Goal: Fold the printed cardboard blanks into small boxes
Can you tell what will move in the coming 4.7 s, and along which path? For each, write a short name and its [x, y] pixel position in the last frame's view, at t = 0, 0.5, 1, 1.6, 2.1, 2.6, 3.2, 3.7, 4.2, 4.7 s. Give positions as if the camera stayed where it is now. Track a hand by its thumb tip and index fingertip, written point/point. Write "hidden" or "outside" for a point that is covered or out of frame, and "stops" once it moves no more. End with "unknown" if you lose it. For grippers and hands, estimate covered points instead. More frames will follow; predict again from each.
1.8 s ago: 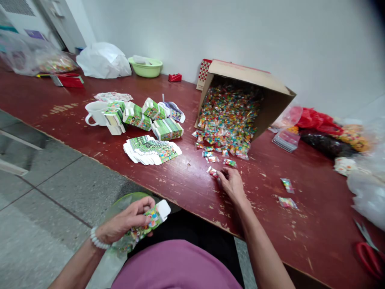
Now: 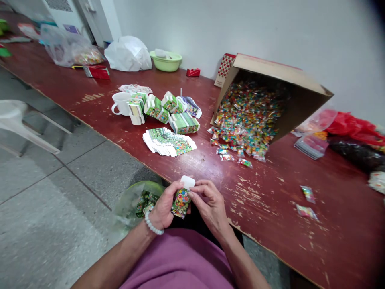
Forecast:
green printed cardboard box: [182, 201] [180, 203] [182, 203] [166, 193] hidden hidden hidden hidden hidden hidden
green printed cardboard box: [183, 144] [183, 144] [183, 144] [183, 144] [183, 146] [177, 175] [179, 202] [182, 192] [177, 201] [174, 198]
left hand: [185, 183]/[192, 179] [183, 180]/[193, 178] [187, 181]/[197, 184] [166, 178]/[172, 179] [161, 175]/[164, 173] [155, 166]/[163, 164] [178, 217]/[198, 213] [188, 195]/[191, 209] [186, 203]/[194, 202] [188, 206]/[184, 206]
right hand: [191, 194]/[190, 195] [190, 194]/[188, 195] [189, 189]/[189, 193] [165, 212]/[168, 180] [184, 148]/[192, 145] [188, 161]/[190, 161] [186, 180]/[184, 179] [186, 192]/[185, 184] [188, 199]/[187, 199] [183, 194]/[186, 181]

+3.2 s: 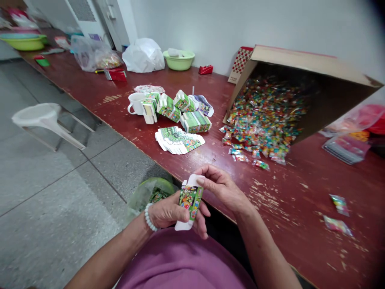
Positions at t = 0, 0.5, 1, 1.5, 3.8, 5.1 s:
green printed cardboard box: [189, 202] [194, 191] [187, 201] [184, 198] [190, 198] [175, 189]
small clear candy packet: [240, 158] [240, 158] [240, 158] [240, 158] [240, 158] [225, 169]
left hand: [189, 218]/[209, 215] [199, 196]/[201, 209] [196, 204]/[204, 203] [198, 206]/[194, 206] [191, 179]/[203, 183] [174, 192]/[168, 187]
right hand: [197, 180]/[195, 179] [196, 192]/[196, 184] [198, 199]/[198, 199] [193, 193]/[197, 180] [197, 185]/[195, 188] [231, 169]/[233, 173]

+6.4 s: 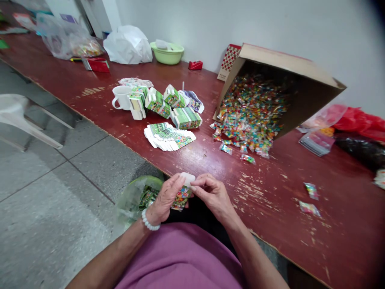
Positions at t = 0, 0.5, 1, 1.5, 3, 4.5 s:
green printed cardboard box: [182, 195] [178, 199] [178, 200] [169, 183] hidden hidden
green printed cardboard box: [183, 139] [183, 139] [183, 139] [183, 139] [177, 169] [196, 192]
left hand: [187, 178]/[192, 182] [187, 179]/[194, 177] [184, 177]/[194, 178] [173, 166]/[179, 164] [166, 161]/[179, 169] [191, 200]/[210, 201]
right hand: [192, 188]/[191, 184] [189, 190]/[187, 190] [186, 187]/[186, 190] [167, 195]/[167, 168] [190, 154]/[194, 157] [208, 171]/[207, 173]

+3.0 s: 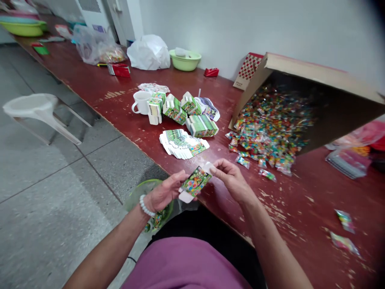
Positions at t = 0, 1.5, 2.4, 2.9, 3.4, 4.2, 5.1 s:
green printed cardboard box: [196, 182] [218, 213] [216, 200] [214, 210] [205, 210] [208, 209] [191, 228]
left hand: [185, 172]/[197, 182] [216, 225]/[232, 223] [220, 198]/[209, 178] [221, 200]/[217, 192] [211, 187]/[219, 188] [216, 192]/[219, 184] [200, 221]/[200, 207]
right hand: [211, 168]/[213, 170] [234, 191]/[231, 192] [225, 189]/[226, 182] [226, 194]/[225, 190] unknown

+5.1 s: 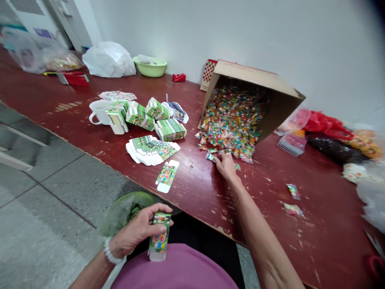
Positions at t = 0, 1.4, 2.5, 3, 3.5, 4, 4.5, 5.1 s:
green printed cardboard box: [159, 236] [170, 217] [170, 216] [169, 221] [168, 225] [154, 207] hidden hidden
small clear candy packet: [212, 157] [171, 206] hidden hidden hidden hidden hidden hidden
left hand: [168, 227]/[171, 212] [180, 217]/[183, 203] [172, 195]/[179, 195] [175, 197]/[183, 191] [175, 198]/[186, 195] [157, 186]/[169, 185] [125, 204]/[127, 195] [158, 191]/[157, 182]
right hand: [215, 157]/[215, 156] [182, 204]/[176, 203] [179, 206]/[177, 207] [176, 211]/[175, 208] [175, 212]/[176, 213] [154, 223]/[152, 192] [171, 177]/[178, 160] [171, 176]/[174, 164]

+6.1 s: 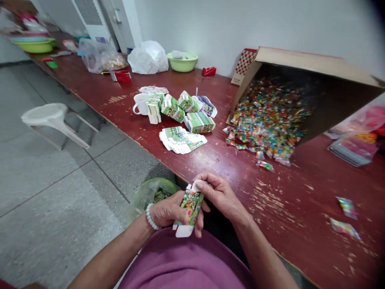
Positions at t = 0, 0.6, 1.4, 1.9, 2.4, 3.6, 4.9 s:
green printed cardboard box: [189, 209] [193, 211] [190, 199] [190, 198] [194, 193] [204, 192] [200, 204]
left hand: [190, 219]/[207, 210] [198, 227]/[213, 215] [196, 214]/[199, 207] [198, 219]/[202, 204] [200, 213]/[201, 199] [206, 188]/[202, 178] [205, 184]/[210, 180]
right hand: [197, 183]/[194, 186] [202, 183]/[199, 178] [197, 201]/[197, 205] [194, 207]/[191, 211] [194, 210]/[189, 206] [213, 182]/[211, 180] [210, 191]/[209, 194]

